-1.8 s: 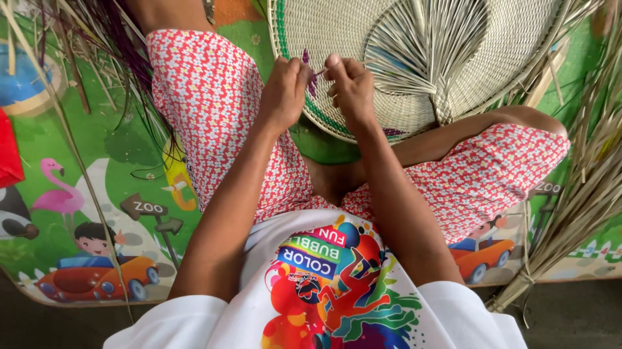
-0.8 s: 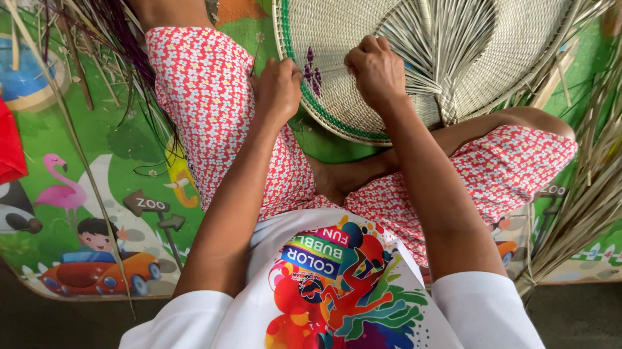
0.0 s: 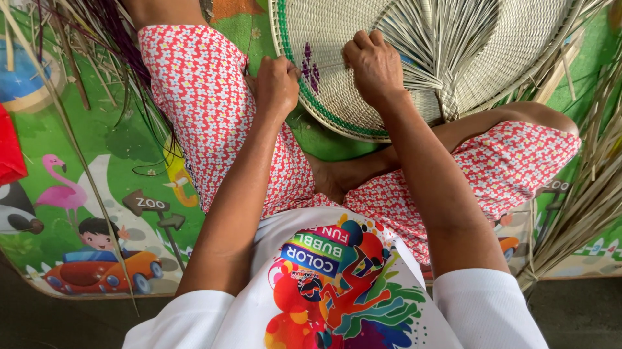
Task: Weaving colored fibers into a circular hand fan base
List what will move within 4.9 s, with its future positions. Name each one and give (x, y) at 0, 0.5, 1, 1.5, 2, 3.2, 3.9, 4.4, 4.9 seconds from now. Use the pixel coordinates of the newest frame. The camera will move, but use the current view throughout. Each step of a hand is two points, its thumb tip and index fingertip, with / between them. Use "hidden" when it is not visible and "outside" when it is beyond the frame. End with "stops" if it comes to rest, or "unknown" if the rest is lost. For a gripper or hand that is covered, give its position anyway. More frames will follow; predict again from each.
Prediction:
purple fiber strip: (299, 71) (301, 71) (306, 68) (315, 67) (324, 66) (416, 41) (330, 61) stops
thin wooden weaving needle: (332, 65) (333, 66) (336, 64) (356, 44) hidden hidden (330, 51) (329, 57) (331, 59)
left hand: (296, 70)/(290, 75) (298, 70)/(293, 71) (303, 68)/(298, 73) (296, 69)/(291, 65) (299, 66)/(298, 71) (284, 60)/(282, 54) (297, 100)/(297, 68) (301, 105)/(298, 68) (302, 105)/(299, 66)
right hand: (358, 58)/(352, 58) (359, 56)/(354, 57) (364, 55)/(360, 55) (384, 51)/(380, 51) (326, 68)/(335, 66) outside (343, 55)/(349, 51) stops

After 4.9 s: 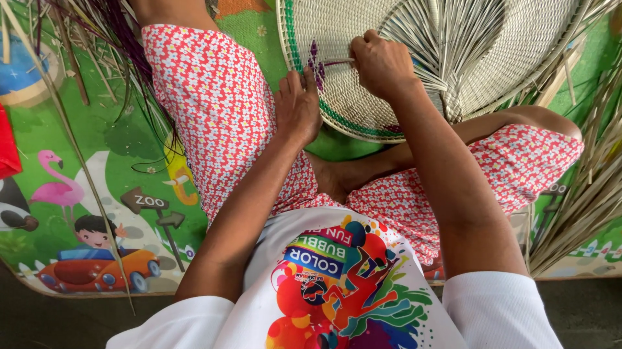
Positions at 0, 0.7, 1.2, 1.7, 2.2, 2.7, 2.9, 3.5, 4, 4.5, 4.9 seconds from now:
purple fiber strip: (342, 61) (343, 61) (342, 61) (429, 52) (453, 50) (457, 55) (457, 85) (283, 21) (345, 40) (327, 65) (325, 67)
thin wooden weaving needle: (339, 59) (339, 57) (339, 59) (343, 47) (347, 42) (352, 51) (361, 90) (452, 54) (406, 47) (375, 43) (367, 41)
left hand: (309, 104)/(306, 65) (309, 102)/(307, 65) (309, 101)/(306, 66) (308, 100)/(307, 67) (319, 62)/(317, 60) (321, 60)/(318, 62) (319, 59)/(317, 65) outside/(144, 3) outside/(215, 9) (336, 75)/(328, 71) (324, 71)/(321, 70)
right hand: (352, 57)/(358, 54) (356, 57)/(360, 54) (356, 56)/(359, 54) (346, 58)/(354, 61) (348, 56)/(353, 60) (350, 67)/(355, 79) (347, 93)/(350, 100) (415, 43)/(426, 60) (370, 46)/(379, 56) (332, 63)/(345, 70) (330, 65)/(346, 71)

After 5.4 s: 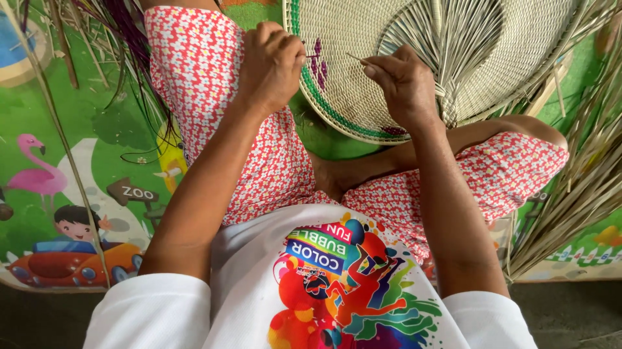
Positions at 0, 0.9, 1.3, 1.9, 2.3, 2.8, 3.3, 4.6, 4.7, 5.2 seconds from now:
purple fiber strip: (309, 55) (296, 48) (296, 51) stops
thin wooden weaving needle: (360, 59) (336, 67) (335, 68) (338, 67) (336, 68) (337, 69) (341, 72) (336, 71) stops
right hand: (369, 64)/(368, 58) (342, 61)/(360, 64) (342, 63)/(359, 64) (348, 60)/(365, 60) (345, 63)/(361, 61) (344, 67)/(362, 64) (355, 70)/(358, 68) (353, 72)/(351, 71) (352, 71)/(351, 69) (356, 69)/(346, 65)

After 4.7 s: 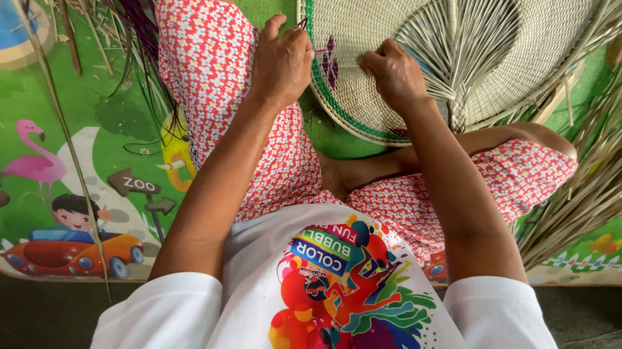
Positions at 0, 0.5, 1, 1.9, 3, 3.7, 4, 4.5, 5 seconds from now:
thin wooden weaving needle: (349, 66) (347, 65) (346, 66) (351, 69) (379, 60) (375, 62) (369, 64) stops
left hand: (311, 51)/(303, 53) (311, 51)/(303, 53) (311, 51)/(303, 54) (315, 54)/(306, 54) (321, 64)/(308, 52) stops
right hand: (366, 65)/(365, 63) (370, 64)/(361, 59) (369, 64)/(358, 58) (370, 64)/(363, 58) (380, 65)/(387, 51) (393, 63)/(394, 60) (391, 64)/(393, 62) (398, 59)/(396, 62) (390, 61)/(396, 59)

